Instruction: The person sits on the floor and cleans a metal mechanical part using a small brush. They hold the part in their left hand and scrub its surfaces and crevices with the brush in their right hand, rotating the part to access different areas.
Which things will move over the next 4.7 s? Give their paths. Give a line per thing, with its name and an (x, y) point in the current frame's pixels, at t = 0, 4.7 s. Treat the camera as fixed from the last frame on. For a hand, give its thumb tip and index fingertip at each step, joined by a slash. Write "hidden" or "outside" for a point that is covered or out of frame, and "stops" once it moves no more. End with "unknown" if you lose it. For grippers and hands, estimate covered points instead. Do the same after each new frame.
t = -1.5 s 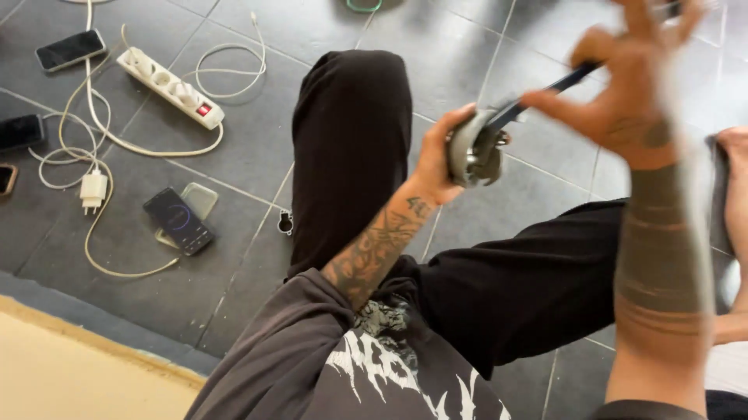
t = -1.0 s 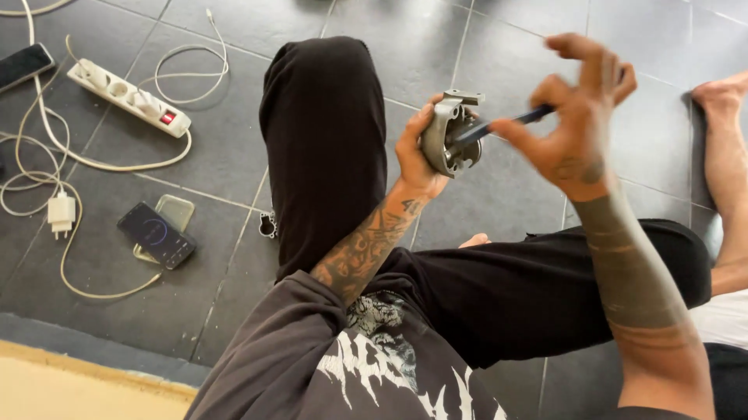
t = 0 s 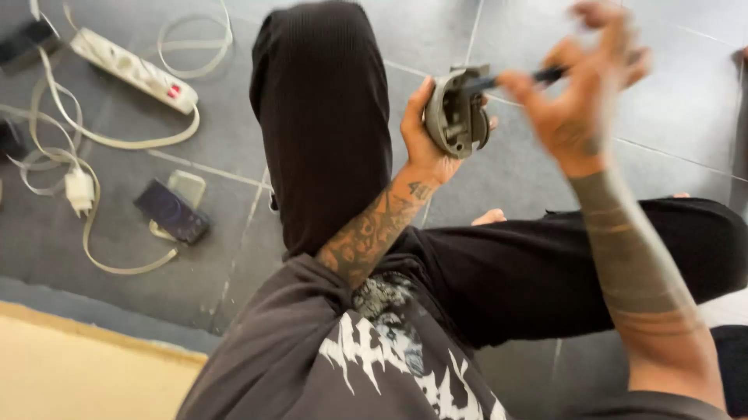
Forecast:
small blue-handled brush: (549, 73) (508, 136)
left hand: (424, 79)/(472, 82) (446, 86)/(461, 92)
right hand: (496, 76)/(546, 75) (490, 143)/(517, 132)

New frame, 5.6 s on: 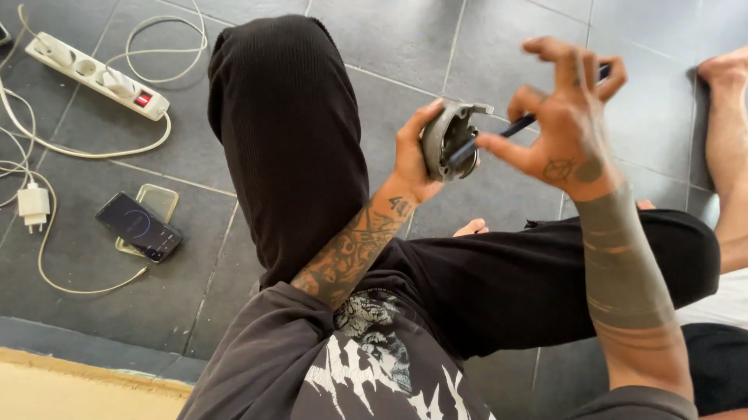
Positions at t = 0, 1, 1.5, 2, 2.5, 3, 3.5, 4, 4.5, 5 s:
small blue-handled brush: (528, 118) (563, 99) (551, 103) (554, 104) (517, 116) (546, 116) (519, 119) (567, 86) (556, 101) (531, 113)
right hand: (474, 142)/(519, 123) (488, 105)/(543, 104) (479, 112)/(537, 111) (483, 108)/(540, 115) (449, 120)/(486, 129) (472, 125)/(517, 125) (445, 130)/(486, 124) (499, 93)/(549, 100) (489, 107)/(529, 115) (463, 124)/(499, 116)

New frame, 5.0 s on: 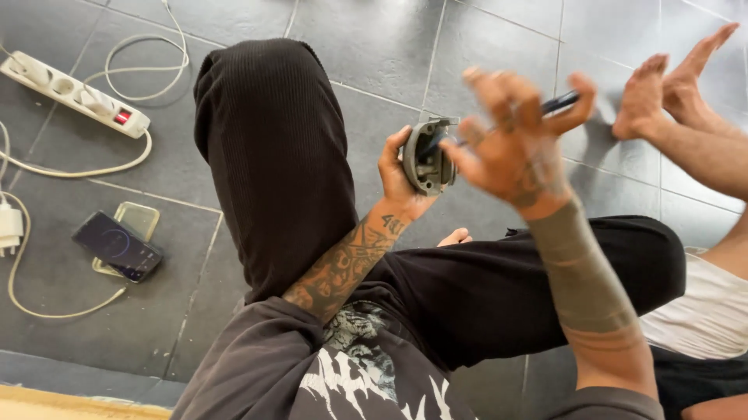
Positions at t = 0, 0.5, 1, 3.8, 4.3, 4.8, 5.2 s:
grey metal mechanical housing: (429, 157) (428, 151) (429, 152) (431, 137) (432, 142) (425, 143) (422, 144)
small blue-handled brush: (500, 125) (531, 102) (498, 132) (504, 128) stops
left hand: (408, 127)/(436, 135) (407, 123)/(428, 127) (410, 129)/(425, 131) (410, 112)/(439, 117) (411, 114)/(438, 121) (405, 117)/(434, 122) (402, 118)/(428, 124)
right hand: (437, 136)/(470, 128) (461, 110)/(515, 109) (448, 150)/(485, 145) (484, 141)/(507, 132) (480, 143)/(506, 140) (477, 143)/(509, 142) (474, 138)/(502, 138)

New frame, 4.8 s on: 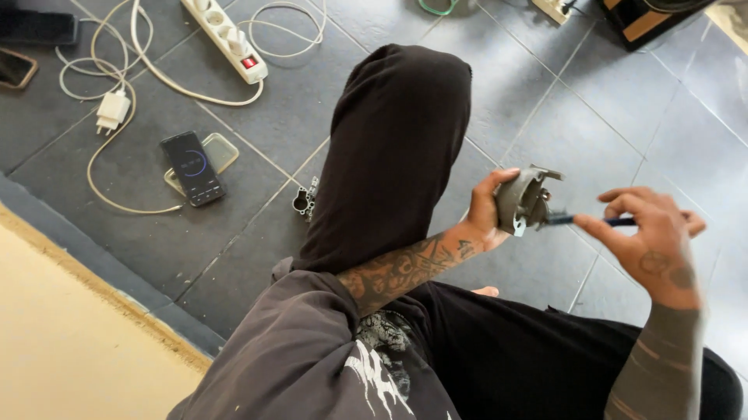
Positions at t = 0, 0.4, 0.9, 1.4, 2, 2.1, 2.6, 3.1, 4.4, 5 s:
grey metal mechanical housing: (524, 199) (523, 200) (519, 196) (520, 196) (520, 196) (519, 197) (506, 173) (509, 178) stops
small blue-handled brush: (610, 222) (614, 217) (607, 216) (601, 224) (607, 219) (599, 223) (599, 220) (577, 216) (591, 227) (593, 227)
left hand: (516, 169)/(541, 185) (515, 169)/(538, 185) (510, 165)/(530, 176) (511, 165)/(537, 179) (510, 165)/(536, 181) (511, 164)/(536, 181) (493, 160)/(502, 145) (497, 159)/(509, 148) (492, 166)/(506, 149) (492, 171)/(509, 149)
right hand: (576, 222)/(606, 234) (577, 215)/(600, 227) (575, 205)/(593, 230) (572, 213)/(592, 240) (573, 213)/(591, 237) (572, 212)/(588, 237) (596, 220)/(588, 222) (569, 215)/(563, 216) (582, 230)/(576, 225) (586, 228)/(578, 225)

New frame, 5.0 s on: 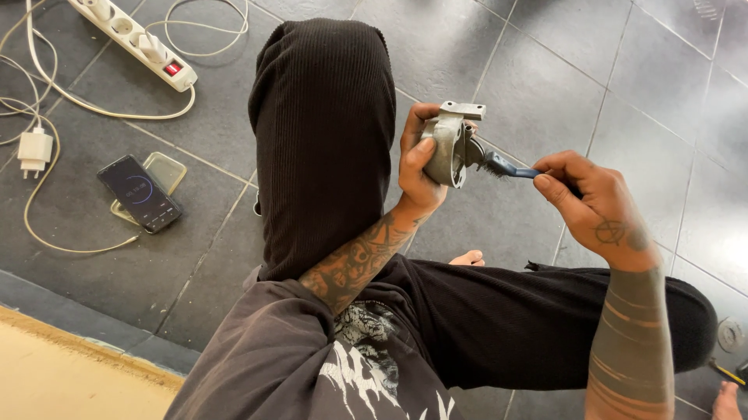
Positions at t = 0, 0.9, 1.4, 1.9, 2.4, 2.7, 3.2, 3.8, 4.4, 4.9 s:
grey metal mechanical housing: (451, 145) (460, 151) (452, 144) (452, 144) (451, 144) (450, 143) (444, 138) (437, 134) (449, 137) (467, 154)
small blue-handled brush: (547, 177) (547, 171) (528, 174) (524, 178) (514, 177) (509, 178) (504, 180) (487, 188) (537, 175) (565, 167)
left hand: (432, 141)/(446, 114) (444, 150)/(456, 120) (435, 142)/(445, 114) (431, 138)/(445, 114) (431, 137)/(445, 114) (429, 137)/(443, 114) (416, 131)/(435, 105) (404, 117)/(423, 105) (421, 113)/(458, 111) (446, 124)/(473, 125)
right hand: (540, 180)/(533, 178) (541, 175)/(536, 170) (531, 179)/(523, 177) (524, 175)/(523, 176) (513, 180)/(514, 176) (507, 180)/(510, 176) (500, 181)/(499, 179) (483, 190)/(485, 189) (524, 184)/(524, 170) (542, 169)/(546, 167)

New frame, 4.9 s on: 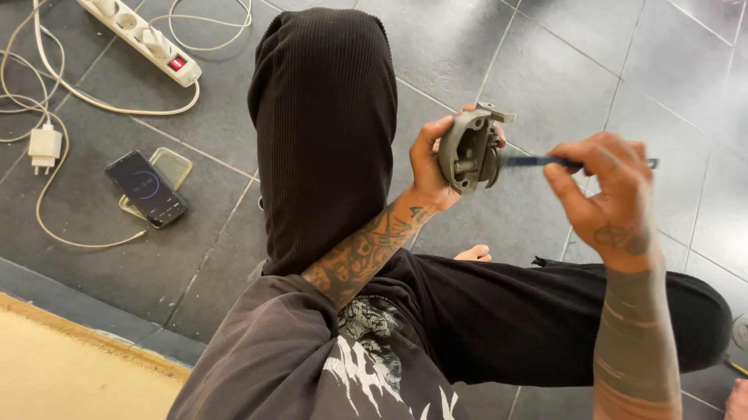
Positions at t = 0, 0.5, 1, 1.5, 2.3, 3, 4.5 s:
grey metal mechanical housing: (471, 149) (476, 155) (474, 153) (476, 157) (473, 152) (477, 159) (478, 167)
small blue-handled brush: (573, 162) (573, 168) (562, 179) (563, 182) (524, 194) (573, 163) (583, 148)
left hand: (449, 119)/(477, 120) (456, 124)/(483, 122) (450, 122)/(478, 117) (453, 127)/(484, 119) (447, 126)/(481, 114) (456, 128)/(483, 128) (460, 129)/(507, 143)
right hand: (549, 164)/(553, 162) (553, 168)/(555, 165) (539, 188)/(537, 182) (539, 185)/(537, 179) (492, 191)/(494, 184) (538, 162)/(553, 164) (538, 142)/(558, 153)

